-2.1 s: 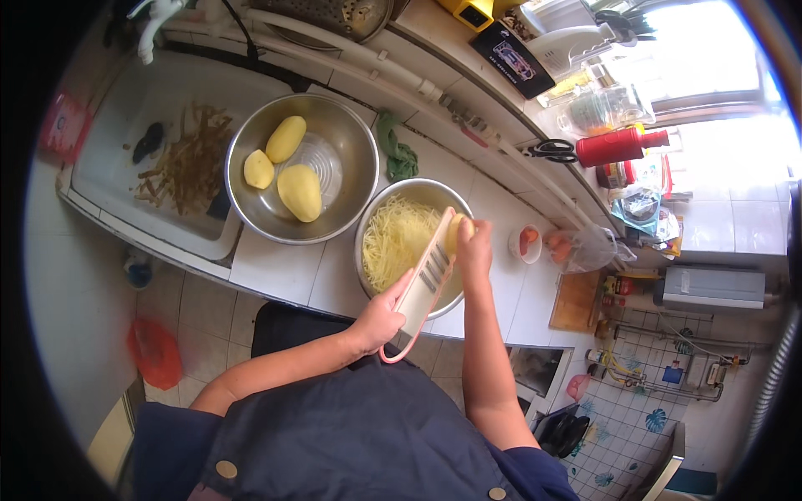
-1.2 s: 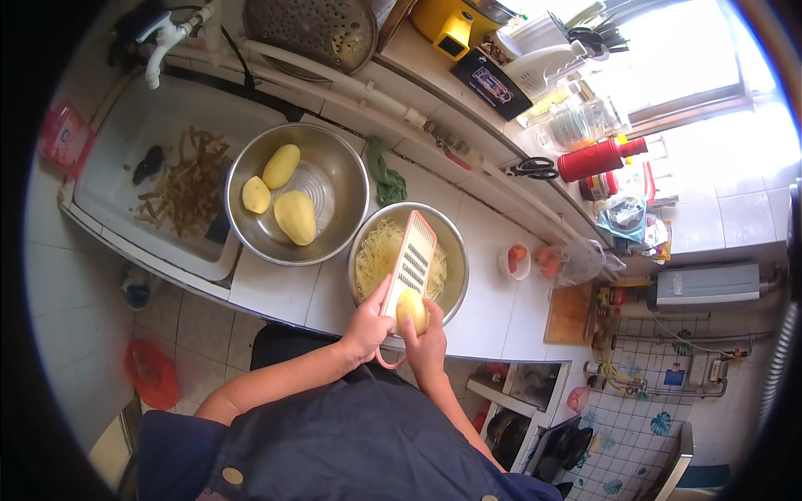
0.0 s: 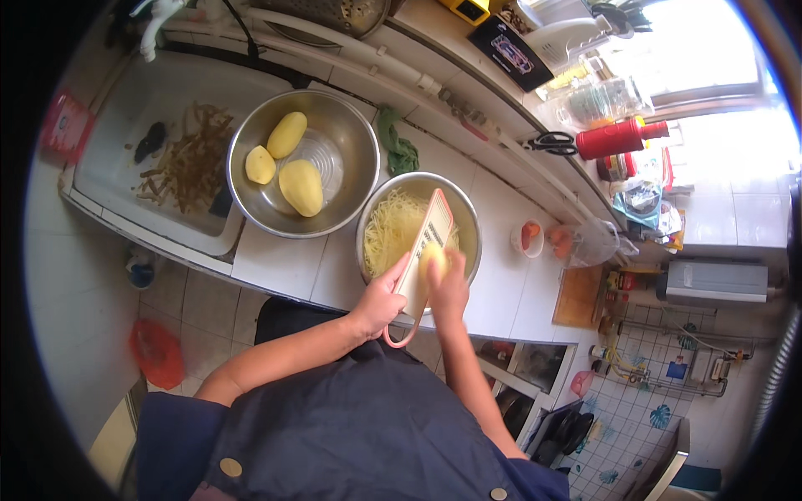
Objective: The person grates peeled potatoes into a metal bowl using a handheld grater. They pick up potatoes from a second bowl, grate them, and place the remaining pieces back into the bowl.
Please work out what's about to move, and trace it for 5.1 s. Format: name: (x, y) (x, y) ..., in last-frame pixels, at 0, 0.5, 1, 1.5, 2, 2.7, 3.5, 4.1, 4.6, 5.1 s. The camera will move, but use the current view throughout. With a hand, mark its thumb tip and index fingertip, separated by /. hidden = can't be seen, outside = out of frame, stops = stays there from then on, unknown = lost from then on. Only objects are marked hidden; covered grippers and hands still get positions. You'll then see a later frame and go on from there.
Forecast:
white handheld grater with pink rim: (422, 259) (426, 271) (426, 262) (422, 251) (420, 255) (432, 281) (396, 230) (411, 256) (422, 259) (418, 252)
peeled potato piece: (432, 261) (447, 242) (446, 245) (424, 268) (418, 285) (460, 237) (424, 275) (449, 254) (423, 260) (405, 273)
left hand: (406, 303)/(414, 257) (407, 307)/(415, 260) (405, 302)/(418, 256) (403, 299)/(409, 255) (404, 299)/(408, 253) (410, 320)/(421, 272) (353, 285)/(367, 222) (384, 301)/(386, 249) (399, 306)/(406, 258) (395, 300)/(404, 253)
right hand: (434, 261)/(452, 252) (445, 240)/(459, 236) (456, 246)/(461, 246) (423, 264)/(439, 258) (420, 275)/(437, 271) (455, 231)/(465, 233) (422, 275)/(413, 264) (463, 245)/(445, 247) (426, 257)/(435, 253) (418, 259)/(426, 253)

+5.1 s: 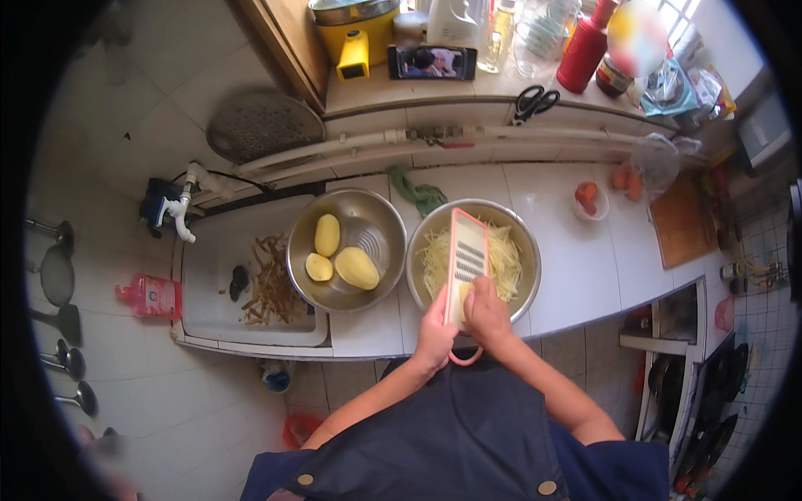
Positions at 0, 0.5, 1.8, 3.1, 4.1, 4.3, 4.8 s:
white handheld grater with pink rim: (466, 276) (476, 287) (467, 286) (462, 295) (462, 292) (465, 289) (470, 282)
peeled potato piece: (466, 298) (486, 229) hidden (468, 277) (483, 282) (463, 305) (468, 291)
left hand: (461, 326)/(456, 282) (466, 335)/(468, 290) (460, 330)/(461, 286) (448, 335)/(454, 292) stops
right hand: (472, 281)/(478, 272) (488, 223)/(493, 228) (473, 271)/(480, 259) (473, 286)/(467, 266) (488, 290)/(484, 271) (473, 315)/(466, 294) (476, 305)/(474, 280)

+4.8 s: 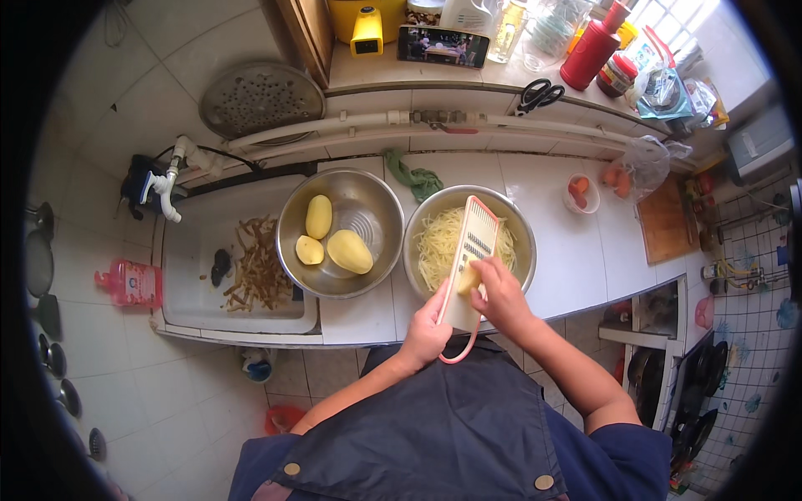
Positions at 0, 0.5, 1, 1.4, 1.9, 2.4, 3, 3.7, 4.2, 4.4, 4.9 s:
white handheld grater with pink rim: (469, 269) (470, 272) (467, 270) (467, 270) (475, 273) (474, 274) (466, 261) (475, 265) (473, 264) (485, 275) (485, 273)
peeled potato piece: (467, 278) (485, 219) (475, 260) (474, 255) (489, 237) (489, 238) (482, 268) (489, 263) (478, 284) (513, 220) (518, 232)
left hand: (446, 321)/(448, 276) (447, 324)/(451, 280) (449, 323)/(454, 278) (447, 317)/(449, 277) (459, 322)/(459, 281) (455, 320)/(457, 279) (451, 315)/(448, 271) (457, 318)/(458, 277) (455, 315)/(458, 276) (461, 321)/(465, 283) (458, 320)/(462, 284)
right hand: (475, 292)/(474, 267) (490, 229)/(492, 210) (486, 267)/(484, 247) (484, 265)/(479, 246) (498, 244)/(495, 225) (489, 233)/(493, 224) (480, 271)/(486, 253) (488, 274)/(489, 273) (483, 284)/(481, 278) (511, 235)/(510, 243) (519, 240)/(519, 249)

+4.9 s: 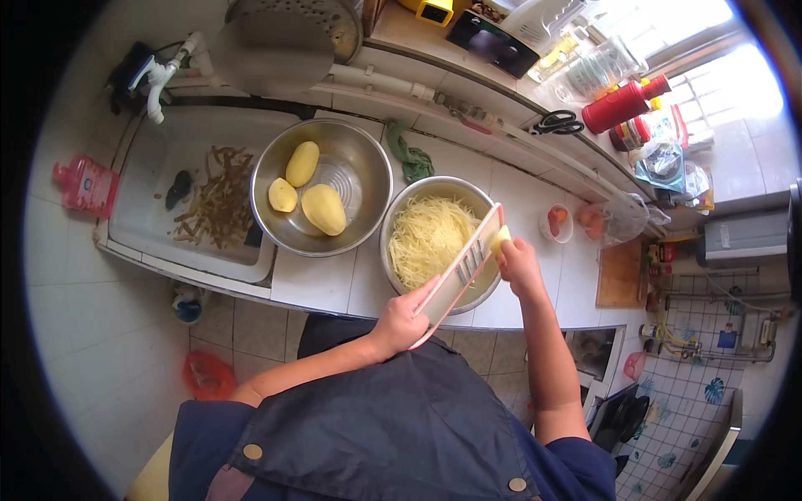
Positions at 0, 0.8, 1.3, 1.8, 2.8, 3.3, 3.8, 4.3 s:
white handheld grater with pink rim: (462, 269) (458, 257) (454, 250) (453, 251) (458, 250) (448, 249) (449, 247) (438, 247)
peeled potato piece: (500, 240) (460, 273) (441, 286) (455, 264) (464, 259) (445, 283) (446, 277) hidden
left hand: (423, 308)/(437, 273) (424, 302)/(433, 267) (418, 304)/(431, 267) (424, 305)/(432, 269) (423, 307)/(434, 269) (413, 298)/(421, 260) (411, 304)/(420, 262) (404, 294)/(409, 255)
right hand: (499, 247)/(496, 256) (465, 274)/(465, 279) (450, 290)/(452, 291) (465, 267)/(466, 272) (473, 262)/(475, 265) (454, 279)/(454, 286) (448, 283)/(449, 287) (479, 259)/(483, 252)

